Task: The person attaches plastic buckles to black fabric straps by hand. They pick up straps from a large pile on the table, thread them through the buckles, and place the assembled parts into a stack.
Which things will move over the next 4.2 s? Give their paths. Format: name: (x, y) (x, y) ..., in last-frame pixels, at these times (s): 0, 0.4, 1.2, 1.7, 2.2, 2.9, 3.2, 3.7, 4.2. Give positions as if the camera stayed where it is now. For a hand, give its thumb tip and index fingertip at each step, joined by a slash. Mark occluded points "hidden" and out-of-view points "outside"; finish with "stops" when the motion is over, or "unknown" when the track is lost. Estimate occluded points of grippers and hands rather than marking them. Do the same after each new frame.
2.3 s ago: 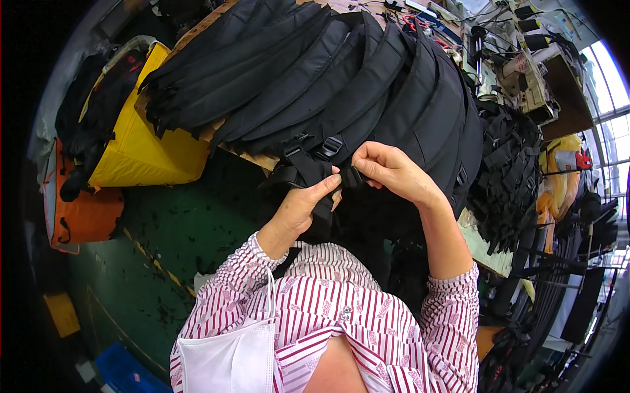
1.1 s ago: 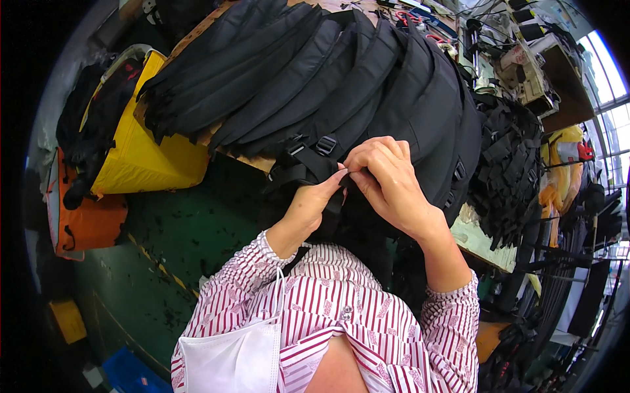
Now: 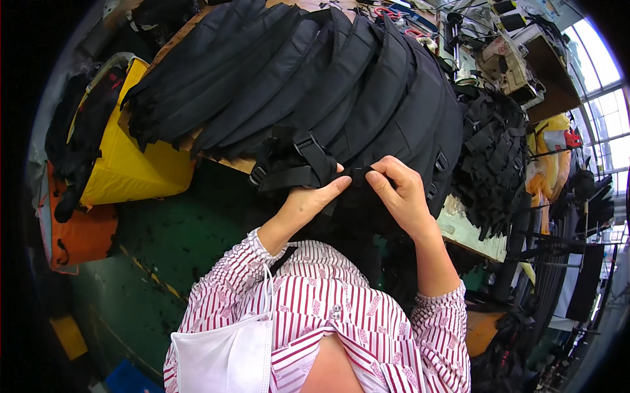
right hand: (367, 175)/(374, 172) (371, 182)/(378, 180) (360, 176)/(365, 174) (359, 174)/(363, 168) (361, 170)/(367, 168) (367, 175)/(372, 171) (364, 175)/(369, 172) (361, 182)/(361, 171) (363, 176)/(365, 167)

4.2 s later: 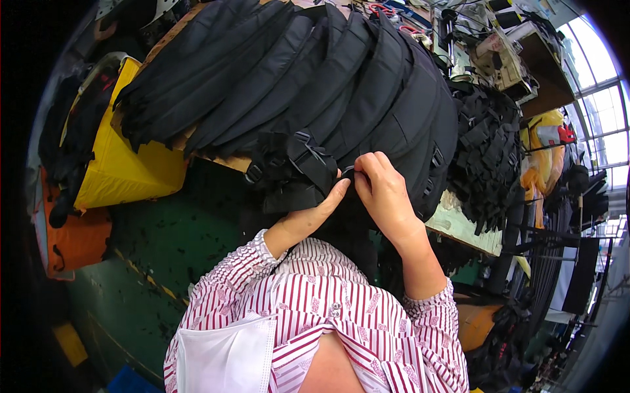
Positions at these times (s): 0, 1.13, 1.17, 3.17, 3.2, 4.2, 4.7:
bunch of black webbing straps with buckles: (293, 173) (294, 167) (294, 167) (292, 163) (292, 163) (289, 175) (273, 177)
black padded shoulder strap with logo: (408, 118) (409, 119) (409, 119) (411, 119) (411, 119) (402, 125) (381, 113)
black webbing strap with plastic buckle: (346, 172) (347, 171) (347, 171) (345, 172) (345, 172) (347, 177) (319, 170)
left hand: (344, 183)/(340, 174) (334, 166)/(338, 170) (334, 166)/(338, 170) (332, 168)/(333, 173) (332, 168)/(333, 174) (333, 186)/(336, 191) (309, 184)/(314, 177)
right hand: (360, 172)/(362, 163) (360, 187)/(365, 182) (360, 187)/(365, 182) (375, 181)/(378, 181) (375, 181)/(379, 181) (371, 174)/(380, 152) (347, 161)/(340, 142)

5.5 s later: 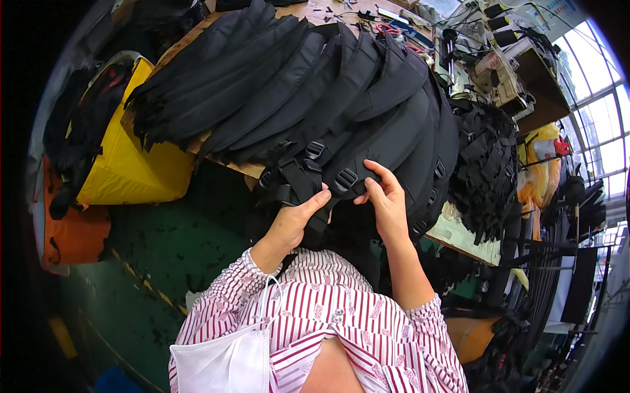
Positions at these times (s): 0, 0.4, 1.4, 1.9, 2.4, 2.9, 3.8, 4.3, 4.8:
black padded shoulder strap with logo: (396, 136) (397, 141) (392, 140) (390, 138) (391, 139) (359, 136) stops
black padded shoulder strap: (399, 84) (399, 84) (399, 84) (399, 84) (399, 84) (399, 84) (481, 118) (403, 136) (396, 135)
black webbing strap with plastic buckle: (345, 181) (339, 179) (332, 181) (330, 180) (331, 182) (330, 181) (369, 178) stops
right hand: (368, 176)/(366, 160) (356, 190)/(354, 176) (337, 201)/(338, 191) (334, 199)/(337, 189) (335, 201)/(337, 189) (378, 121)/(375, 92) (496, 140)/(505, 123) (415, 175)/(409, 150) (418, 216)/(417, 215)

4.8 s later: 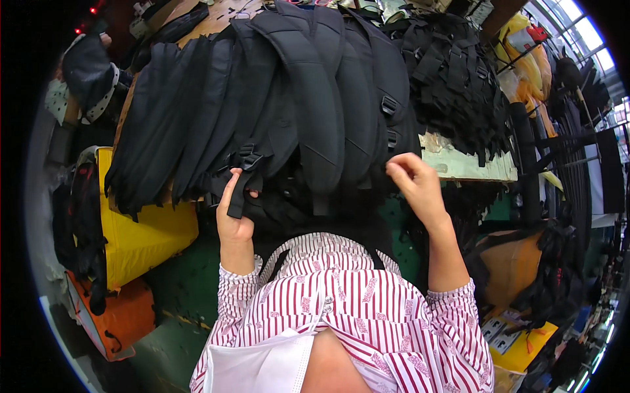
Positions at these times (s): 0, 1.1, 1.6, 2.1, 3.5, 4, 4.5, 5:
bunch of black webbing straps with buckles: (246, 179) (273, 204) (273, 200) (268, 197) (259, 204) (259, 204) (262, 201) (268, 205)
left hand: (234, 175)/(237, 168) (318, 234)/(321, 226) (311, 213)/(318, 206) (315, 221)/(318, 220) (288, 200)/(296, 190) (288, 205)/(296, 196) (285, 198)/(289, 191) (300, 213)/(300, 200)
right hand: (391, 165)/(391, 164) (344, 197)/(337, 188) (338, 190)/(332, 177) (316, 197)/(309, 186) (305, 214)/(292, 192) (304, 208)/(311, 200) (321, 181)/(315, 175) (349, 166)/(332, 157)

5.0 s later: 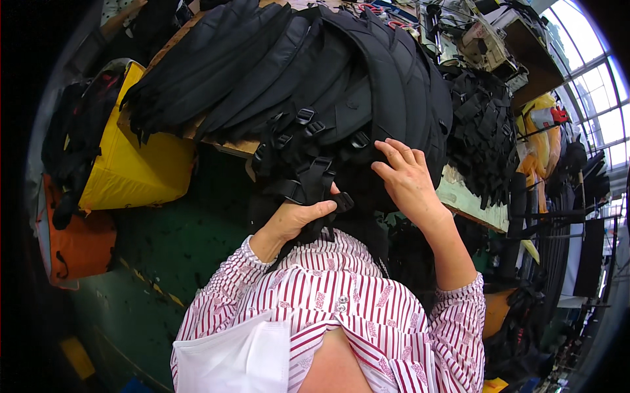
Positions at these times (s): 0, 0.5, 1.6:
bunch of black webbing straps with buckles: (303, 183) (301, 182) (304, 165)
left hand: (334, 201)/(335, 189) (330, 193)/(333, 185) (337, 165)/(341, 157)
right hand: (390, 174)/(379, 161) (386, 177)/(379, 169) (367, 150)/(366, 154)

